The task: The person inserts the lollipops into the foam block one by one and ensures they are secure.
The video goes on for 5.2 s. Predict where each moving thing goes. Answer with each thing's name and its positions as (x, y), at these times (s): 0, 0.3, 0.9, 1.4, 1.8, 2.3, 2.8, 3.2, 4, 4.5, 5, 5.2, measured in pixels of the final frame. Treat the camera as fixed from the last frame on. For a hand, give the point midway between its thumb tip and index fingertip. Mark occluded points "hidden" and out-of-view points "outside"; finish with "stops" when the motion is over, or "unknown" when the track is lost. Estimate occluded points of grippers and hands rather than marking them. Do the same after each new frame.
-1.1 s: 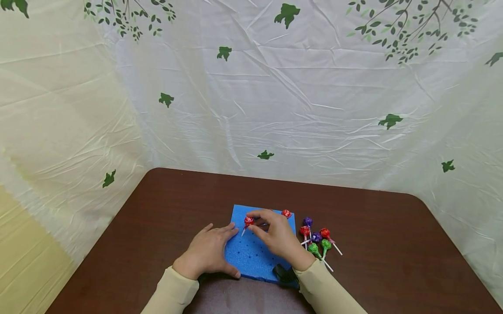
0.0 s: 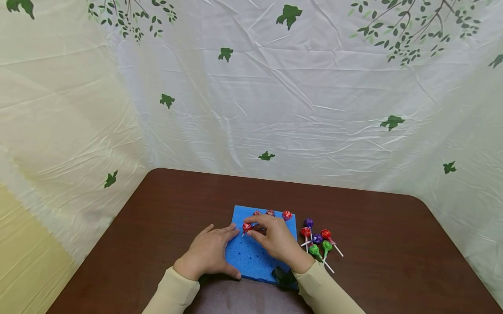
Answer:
red lollipop: (327, 235) (327, 235) (327, 235) (327, 235) (327, 235) (327, 235) (327, 235) (327, 235) (327, 235) (328, 235) (333, 219) (333, 214)
right hand: (254, 225) (254, 226) (257, 225) (257, 228) (255, 228) (257, 229) (282, 215) (317, 213) (332, 226) (331, 230) (335, 217) (335, 212)

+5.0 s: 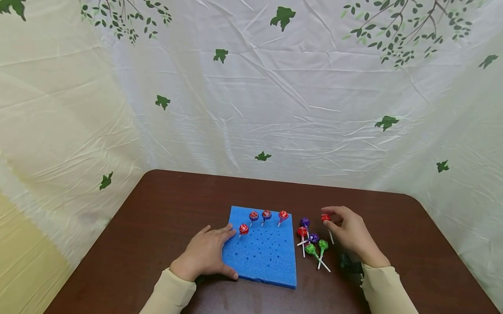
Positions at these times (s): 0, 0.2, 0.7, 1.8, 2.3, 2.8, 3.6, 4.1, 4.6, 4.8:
red lollipop: (326, 219) (326, 214) (323, 210) (283, 220) (264, 221) (261, 224) (257, 231) (255, 233) stops
right hand: (330, 216) (330, 211) (328, 207) (289, 216) (271, 219) (268, 222) (263, 230) (262, 231) stops

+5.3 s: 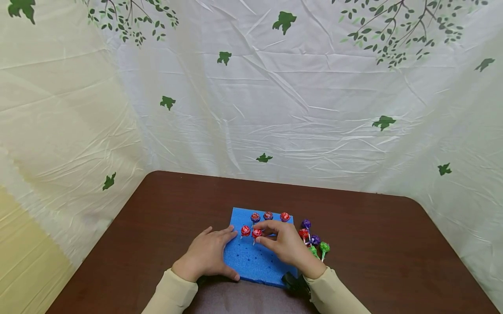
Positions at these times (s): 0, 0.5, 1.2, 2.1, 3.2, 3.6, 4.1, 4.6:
right hand: (262, 232) (262, 232) (263, 233) (268, 230) (318, 209) (323, 225) (320, 234) (321, 231)

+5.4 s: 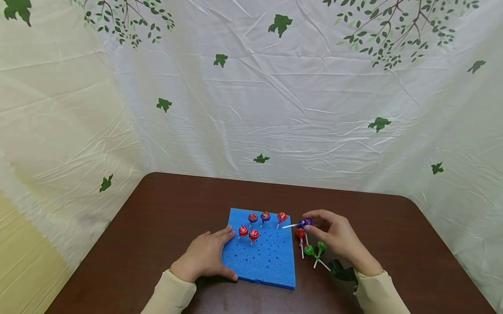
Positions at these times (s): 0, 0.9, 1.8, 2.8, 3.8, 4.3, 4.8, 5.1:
purple lollipop: (307, 223) (285, 222) (275, 224) (272, 226) (269, 227) (268, 230) (267, 231) (266, 234)
right hand: (312, 223) (291, 220) (280, 223) (277, 225) (275, 227) (273, 228) (272, 230) (271, 231)

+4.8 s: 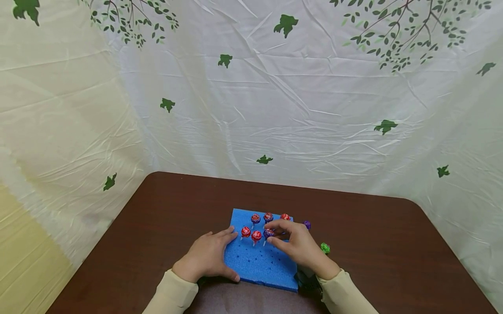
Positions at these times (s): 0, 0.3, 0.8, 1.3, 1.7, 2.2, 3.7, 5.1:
right hand: (274, 232) (273, 234) (272, 235) (272, 235) (272, 236) (271, 236) (317, 217) (326, 236)

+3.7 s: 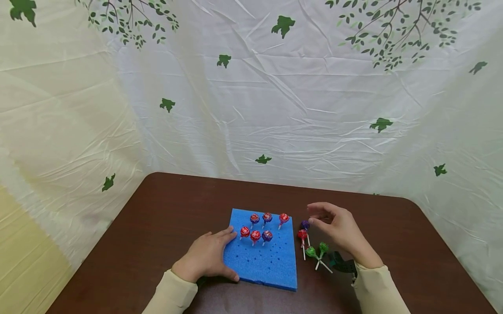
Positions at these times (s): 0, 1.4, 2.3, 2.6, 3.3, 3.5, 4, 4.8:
green lollipop: (323, 248) (322, 238) (327, 219) (323, 216) (298, 220) (290, 220) (282, 219) (282, 221)
right hand: (316, 214) (325, 233) (332, 216) (327, 214) (305, 217) (296, 217) (287, 218) (286, 221)

